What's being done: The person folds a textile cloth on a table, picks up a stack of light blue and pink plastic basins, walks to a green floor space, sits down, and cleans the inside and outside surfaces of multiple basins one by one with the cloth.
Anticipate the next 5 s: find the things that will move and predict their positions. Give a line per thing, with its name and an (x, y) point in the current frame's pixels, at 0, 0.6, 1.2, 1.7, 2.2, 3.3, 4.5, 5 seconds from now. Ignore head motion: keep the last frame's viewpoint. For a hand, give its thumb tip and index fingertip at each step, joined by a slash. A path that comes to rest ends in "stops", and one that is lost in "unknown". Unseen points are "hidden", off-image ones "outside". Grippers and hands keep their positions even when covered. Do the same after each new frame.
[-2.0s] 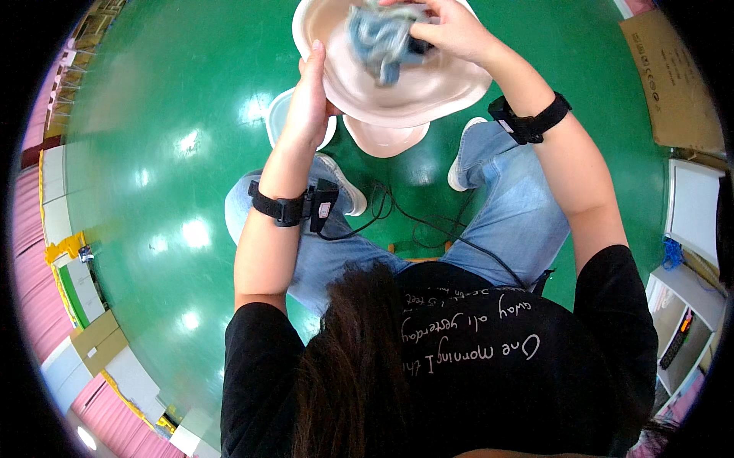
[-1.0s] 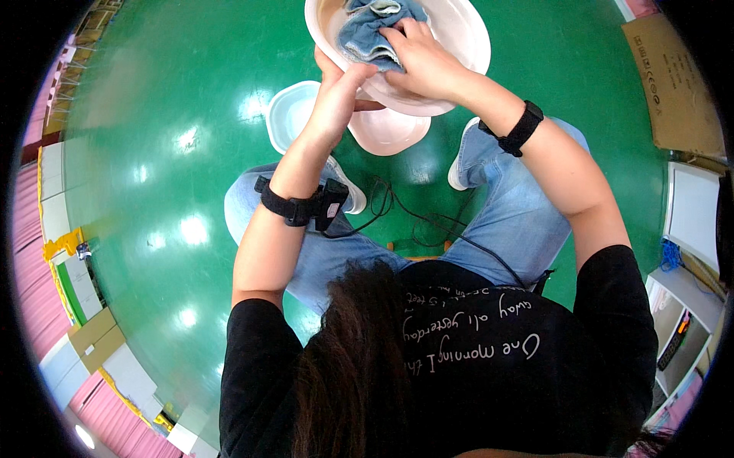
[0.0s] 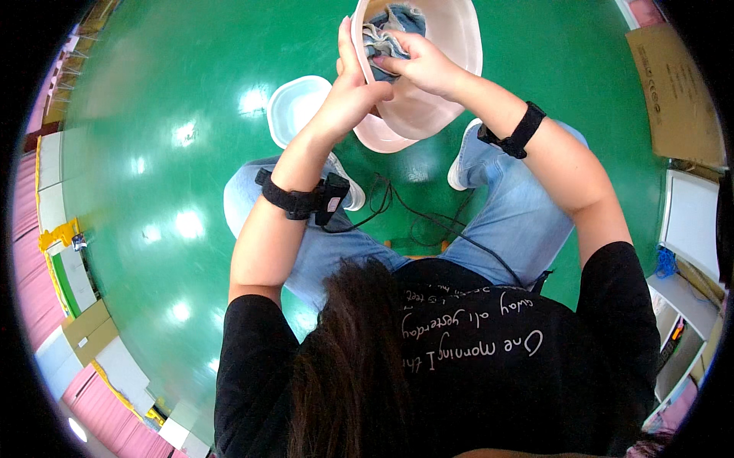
blue patterned cloth: (391, 38) (400, 31) (420, 26) (465, 5) (425, 40) (388, 70) (426, 55) (459, 53)
pale pink plastic basin: (420, 63) (397, 65) (372, 26) (376, 24) (316, 30) (336, 45) (384, 75) (391, 82)
left hand: (384, 88)/(361, 39) (400, 77)/(346, 23) (384, 58)/(322, 7) (307, 45)/(334, 50) (239, 47)/(258, 31) (317, 35)/(342, 32) (404, 93)/(410, 85) (372, 80)/(382, 68)
right hand: (373, 60)/(361, 46) (406, 14)/(389, 9) outside outside (430, 1)/(424, 1) (372, 63)/(371, 59) outside/(422, 2) outside/(418, 3)

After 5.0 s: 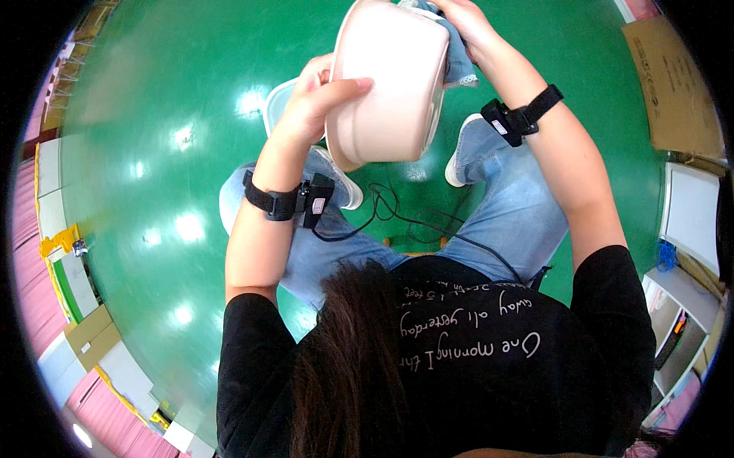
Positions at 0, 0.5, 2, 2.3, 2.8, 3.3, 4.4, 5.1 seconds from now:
blue patterned cloth: (456, 52) (463, 52) (437, 92) (436, 90) (424, 50) (442, 21) stops
pale pink plastic basin: (387, 82) (378, 78) (434, 23) (425, 19) (341, 19) (272, 104) (292, 99) (292, 99)
pink plastic basin: (383, 112) (383, 112) (383, 112) (383, 112) (383, 112) (383, 112) (377, 83) (381, 71)
left hand: (367, 81)/(377, 69) (342, 61)/(358, 42) (409, 77)/(434, 54) (396, 68)/(441, 48) (353, 44)/(356, 31) (292, 117)/(292, 112) (356, 135)/(346, 138) (363, 125)/(362, 131)
right hand: outside/(415, 1) (434, 1)/(419, 10) (417, 1)/(390, 5) outside (428, 11)/(406, 21) outside outside outside

